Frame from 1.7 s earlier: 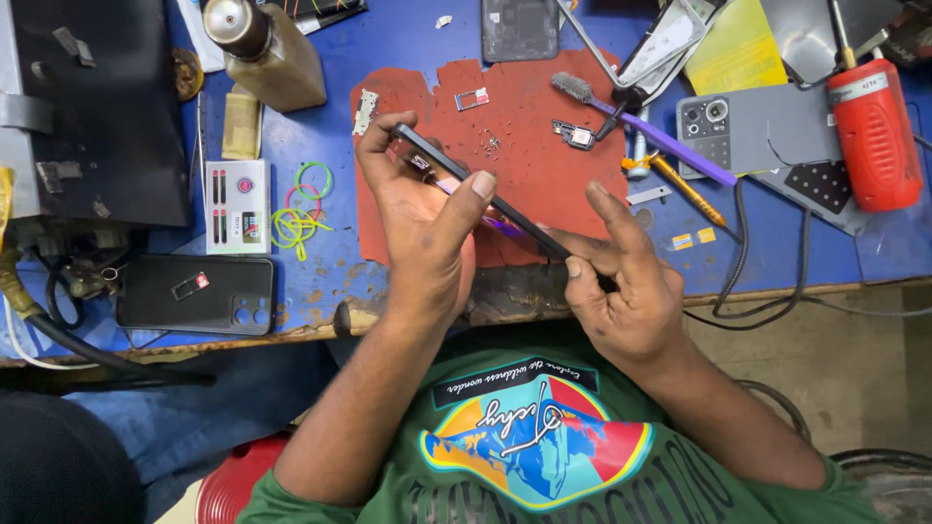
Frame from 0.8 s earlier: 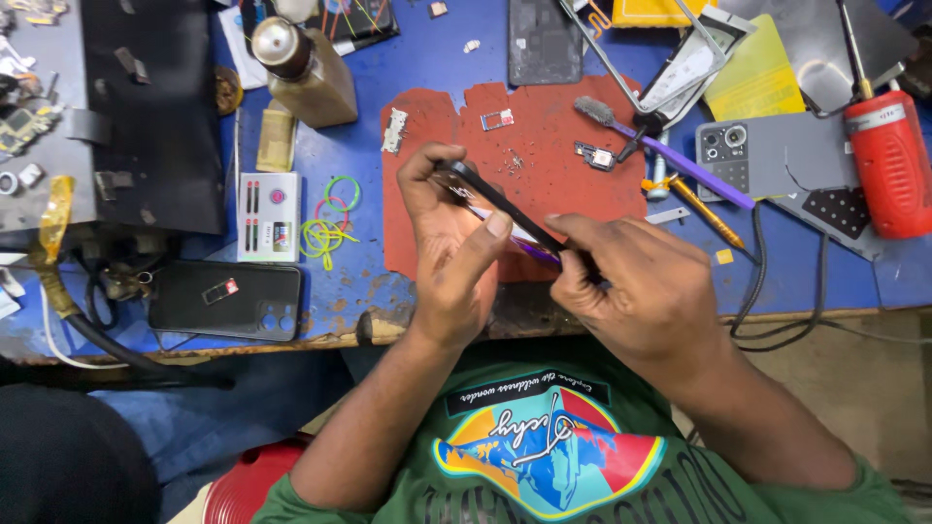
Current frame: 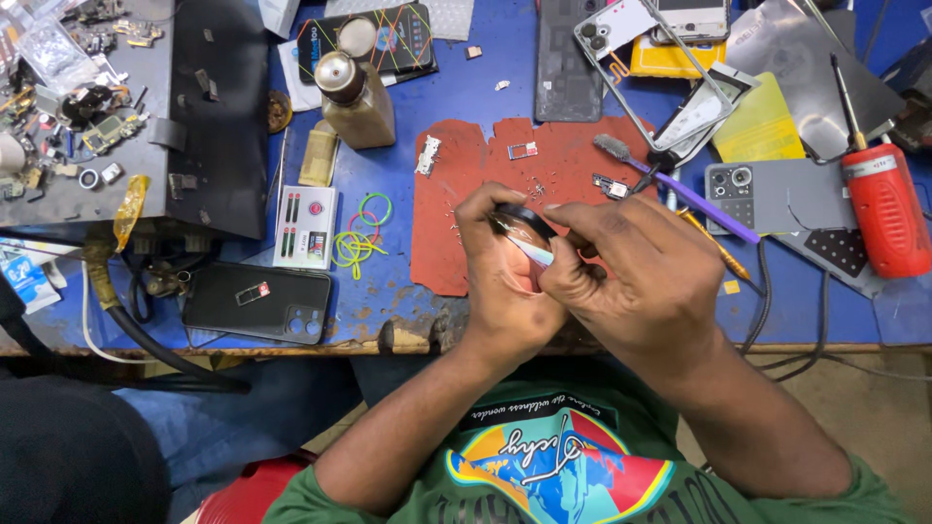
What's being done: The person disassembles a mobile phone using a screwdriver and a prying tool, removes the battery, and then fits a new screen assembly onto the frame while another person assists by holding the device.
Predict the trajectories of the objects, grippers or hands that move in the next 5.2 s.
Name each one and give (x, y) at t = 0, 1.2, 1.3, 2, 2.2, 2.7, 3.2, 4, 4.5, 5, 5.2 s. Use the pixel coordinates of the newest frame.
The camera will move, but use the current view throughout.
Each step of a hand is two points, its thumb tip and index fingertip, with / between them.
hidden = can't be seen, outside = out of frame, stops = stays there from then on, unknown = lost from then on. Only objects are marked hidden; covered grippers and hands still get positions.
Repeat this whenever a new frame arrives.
opened smartphone with exposed battery: (527, 233) (551, 253) (551, 253) (539, 240) (534, 246) (534, 250) (534, 252) (541, 251) (576, 269) (536, 286) (498, 267)
black phone back frame: (529, 220) (552, 251) (552, 251) (541, 237) (536, 243) (537, 247) (534, 247) (541, 239) (577, 269) (530, 276) (493, 262)
left hand: (584, 264)/(522, 203) (604, 273)/(638, 212) (604, 273)/(634, 211) (500, 207)/(471, 181) (509, 220)/(471, 201) (535, 232)/(497, 216) (538, 275)/(518, 237) (585, 250)/(541, 205) (596, 267)/(574, 230) (414, 237)/(489, 171) (396, 218)/(471, 154)
right hand: (553, 233)/(561, 211) (613, 250)/(651, 250) (611, 247)/(654, 250) (647, 281)/(647, 272) (627, 279)/(632, 272) (607, 276)/(601, 266) (568, 254)/(563, 247) (561, 242)/(564, 226) (610, 287)/(598, 252) (596, 340)/(586, 336) (561, 334)/(545, 312)

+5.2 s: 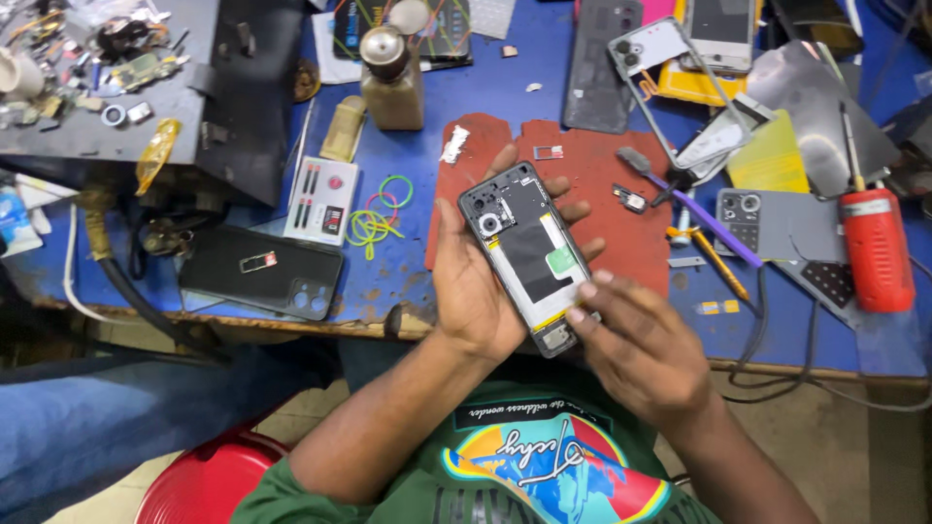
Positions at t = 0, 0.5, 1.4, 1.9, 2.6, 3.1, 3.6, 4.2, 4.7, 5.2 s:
opened smartphone with exposed battery: (530, 259) (519, 244) (372, 378) (314, 365) (468, 343) (521, 335) (538, 319) (502, 244) (519, 246) (548, 314)
black phone back frame: (527, 253) (519, 240) (379, 243) (266, 244) (290, 271) stops
left hand: (434, 198)/(515, 145) (416, 209)/(472, 143) (347, 384)/(352, 284) (285, 364)/(256, 286) (475, 344)/(466, 255) (541, 335)/(538, 247) (617, 262)/(630, 243) (654, 228)/(637, 227) (654, 236)/(634, 234) (604, 290)/(606, 240)
right hand: (582, 333)/(574, 309) (528, 317)/(563, 238) (433, 301)/(399, 211) (328, 274)/(275, 224) (497, 317)/(485, 298) (571, 299)/(564, 292) (600, 340)/(613, 321) (585, 369)/(586, 346) (593, 387)/(592, 364) (593, 370)/(605, 356)

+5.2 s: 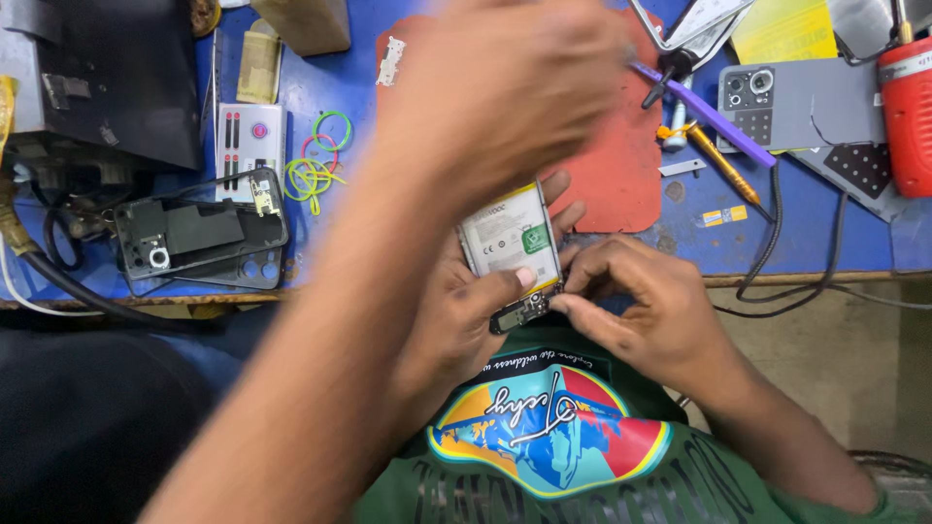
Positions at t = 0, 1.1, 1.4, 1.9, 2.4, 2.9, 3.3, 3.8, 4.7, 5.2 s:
opened smartphone with exposed battery: (510, 245) (472, 223) (453, 213) (473, 237) (523, 232) (536, 218) (524, 225) (524, 225) (522, 259) (519, 260)
metal tweezers: (214, 84) (214, 84) (214, 84) (214, 84) (214, 84) (214, 84) hidden hidden (753, 240) (706, 254)
left hand: (564, 211)/(562, 145) (527, 280)/(516, 182) (525, 264)/(486, 164) (541, 291)/(489, 179) (456, 307)/(479, 237) (339, 256)/(342, 228) (265, 29)/(266, 27) outside (565, 303)/(591, 212) (569, 295)/(581, 202)
right hand: (564, 305)/(577, 287) (591, 272)/(594, 258) (745, 181)/(750, 164) (608, 269)/(626, 218) (605, 191)/(599, 177) (597, 160)/(589, 151) (593, 163)/(603, 161) (653, 188)/(664, 184) (678, 237)/(691, 215) (634, 246)/(663, 223)

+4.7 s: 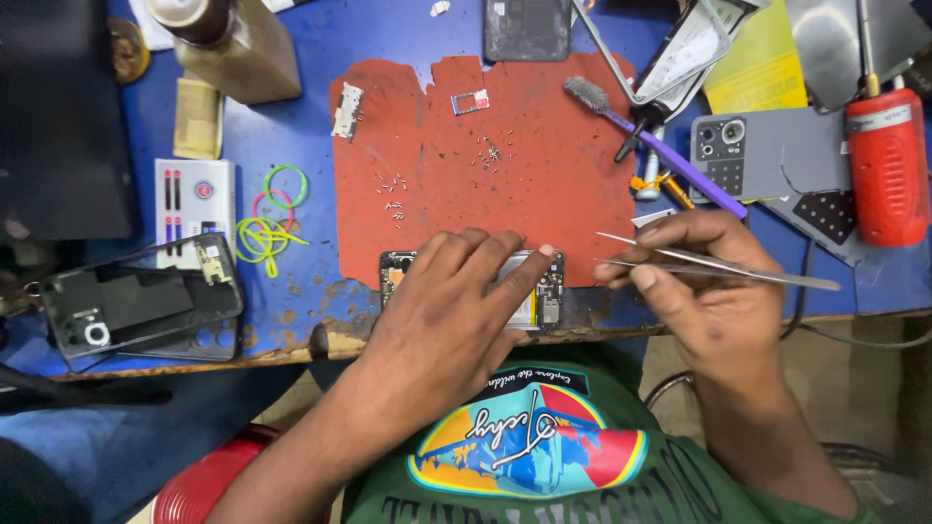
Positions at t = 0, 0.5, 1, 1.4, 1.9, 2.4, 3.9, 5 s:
metal tweezers: (721, 266) (671, 275) (670, 258) (665, 259) (663, 260) (663, 261) (663, 256) (654, 254)
left hand: (517, 343)/(544, 249) (521, 336)/(533, 235) (517, 331)/(531, 235) (514, 327)/(530, 236) (510, 311)/(528, 238) (511, 318)/(528, 242) (516, 333)/(531, 243) (506, 332)/(528, 241)
right hand: (641, 269)/(656, 244) (595, 271)/(626, 250) (599, 268)/(626, 240) (594, 270)/(618, 248) (605, 274)/(617, 254) (608, 274)/(623, 254) (609, 272)/(620, 247) (595, 270)/(608, 250)

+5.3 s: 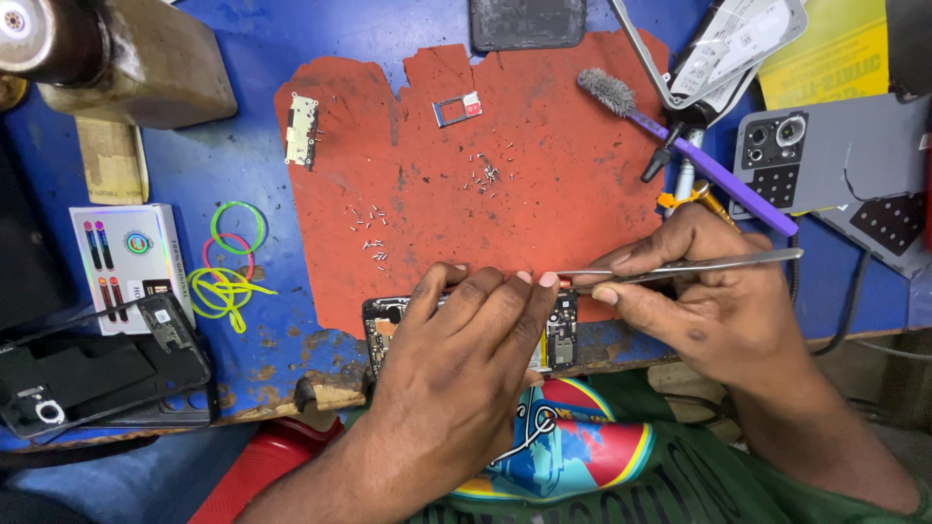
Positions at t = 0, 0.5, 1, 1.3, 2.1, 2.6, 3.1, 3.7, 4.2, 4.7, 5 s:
opened smartphone with exposed battery: (470, 333) (468, 333) (541, 330) (550, 327) (473, 335) stops
left hand: (520, 370)/(544, 273) (528, 378)/(543, 275) (669, 80)/(688, 36) (595, 220)/(616, 163) (535, 382)/(549, 277) (533, 382)/(548, 290) stops

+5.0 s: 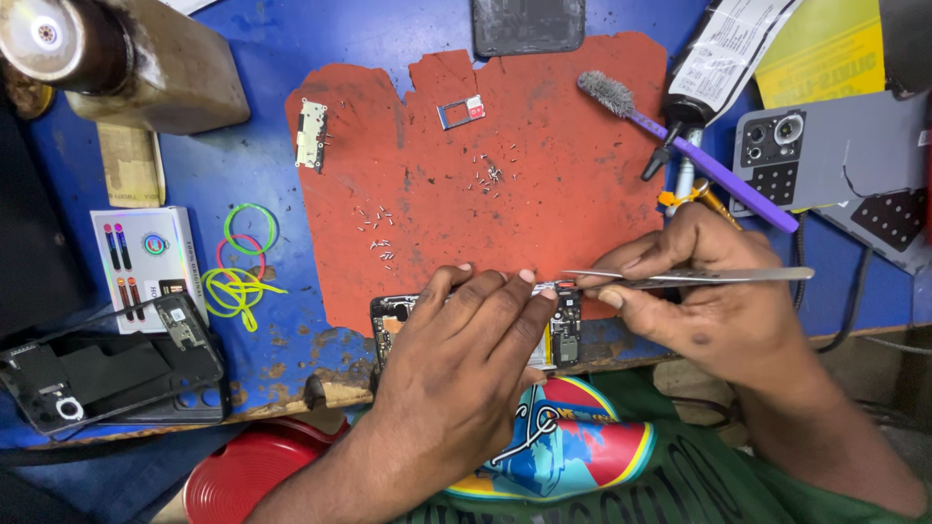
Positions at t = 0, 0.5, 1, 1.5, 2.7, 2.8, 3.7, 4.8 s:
opened smartphone with exposed battery: (476, 330) (478, 330) (472, 323) (478, 320) (504, 332) (500, 345) (514, 399) (503, 389)
metal tweezers: (690, 277) (694, 275) (771, 321) (615, 368) (703, 308) (710, 305) (629, 361) (665, 227)
left hand: (534, 380)/(546, 290) (538, 378)/(548, 291) (543, 314)/(558, 271) (527, 311)/(555, 269) (595, 388)/(571, 354) (604, 395)/(570, 386) (528, 418)/(509, 402) (493, 353)/(491, 323)
right hand: (623, 289)/(650, 274) (630, 284)/(655, 269) (755, 306)/(711, 297) (598, 325)/(576, 281) (610, 303)/(595, 272) (611, 305)/(596, 282) (551, 387)/(548, 380) (647, 237)/(669, 216)

